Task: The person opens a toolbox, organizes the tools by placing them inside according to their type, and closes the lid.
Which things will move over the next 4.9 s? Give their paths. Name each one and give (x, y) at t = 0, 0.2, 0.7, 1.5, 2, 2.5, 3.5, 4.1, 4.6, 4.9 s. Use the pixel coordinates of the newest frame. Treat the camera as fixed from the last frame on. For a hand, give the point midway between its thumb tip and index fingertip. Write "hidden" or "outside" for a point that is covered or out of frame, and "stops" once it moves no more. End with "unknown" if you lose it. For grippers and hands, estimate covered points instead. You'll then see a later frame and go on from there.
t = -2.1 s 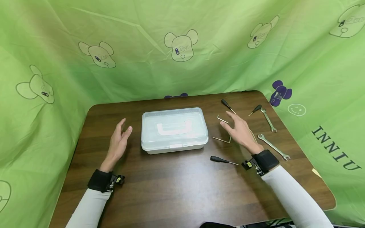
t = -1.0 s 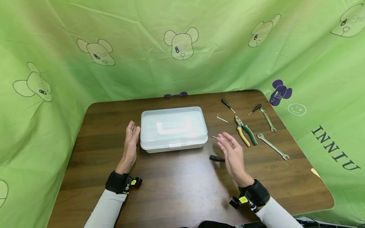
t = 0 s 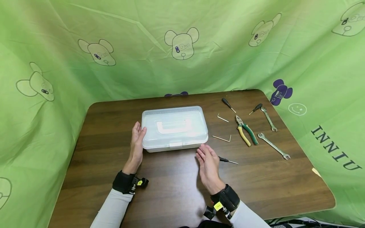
right hand: (208, 145) (202, 146) (192, 146) (183, 145) stops

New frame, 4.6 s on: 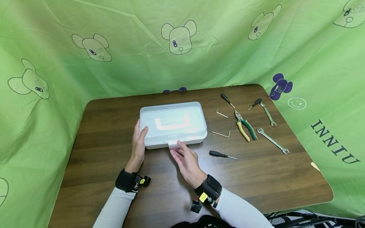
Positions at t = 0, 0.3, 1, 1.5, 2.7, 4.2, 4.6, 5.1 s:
right hand: (181, 143) (181, 144) (182, 147) (190, 149) (213, 131) (197, 125) stops

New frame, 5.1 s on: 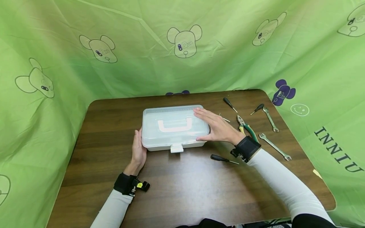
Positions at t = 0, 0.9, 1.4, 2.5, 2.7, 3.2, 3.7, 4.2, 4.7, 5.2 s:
white plastic toolbox with clear lid: (176, 127) (175, 126) (175, 125) (175, 122) (174, 121) (174, 119) stops
right hand: (199, 128) (199, 118) (199, 111) (199, 93) (199, 90) (197, 83) (200, 78) (202, 80) (202, 83) (202, 89)

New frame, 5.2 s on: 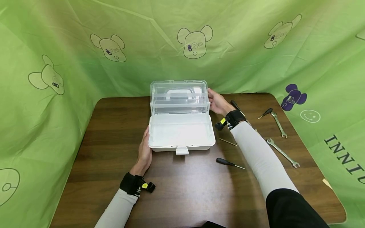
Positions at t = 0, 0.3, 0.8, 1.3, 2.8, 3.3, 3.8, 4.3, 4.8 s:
right hand: (210, 90) (208, 92) (208, 95) (207, 95) (210, 99) (214, 106) (221, 118) (224, 131) (232, 142)

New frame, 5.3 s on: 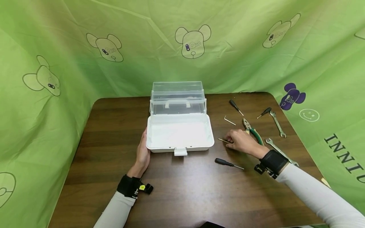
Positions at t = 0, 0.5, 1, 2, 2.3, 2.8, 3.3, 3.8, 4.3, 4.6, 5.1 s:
larger silver hex key: (228, 142) (228, 143) (228, 143) (227, 142) (227, 143) (229, 137) (228, 121) (217, 107) (210, 100) (206, 96) (198, 88)
right hand: (231, 144) (230, 144) (233, 144) (235, 144) (236, 143) (239, 138) (238, 122) (226, 107) (218, 101) (217, 95) (209, 86)

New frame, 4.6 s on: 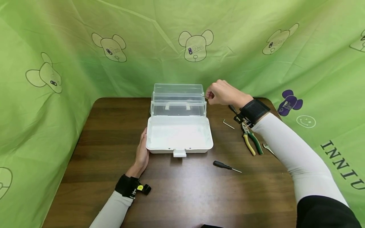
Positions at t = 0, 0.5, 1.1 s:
larger silver hex key: (207, 98) (199, 90) (193, 89)
right hand: (218, 98) (210, 89) (202, 87)

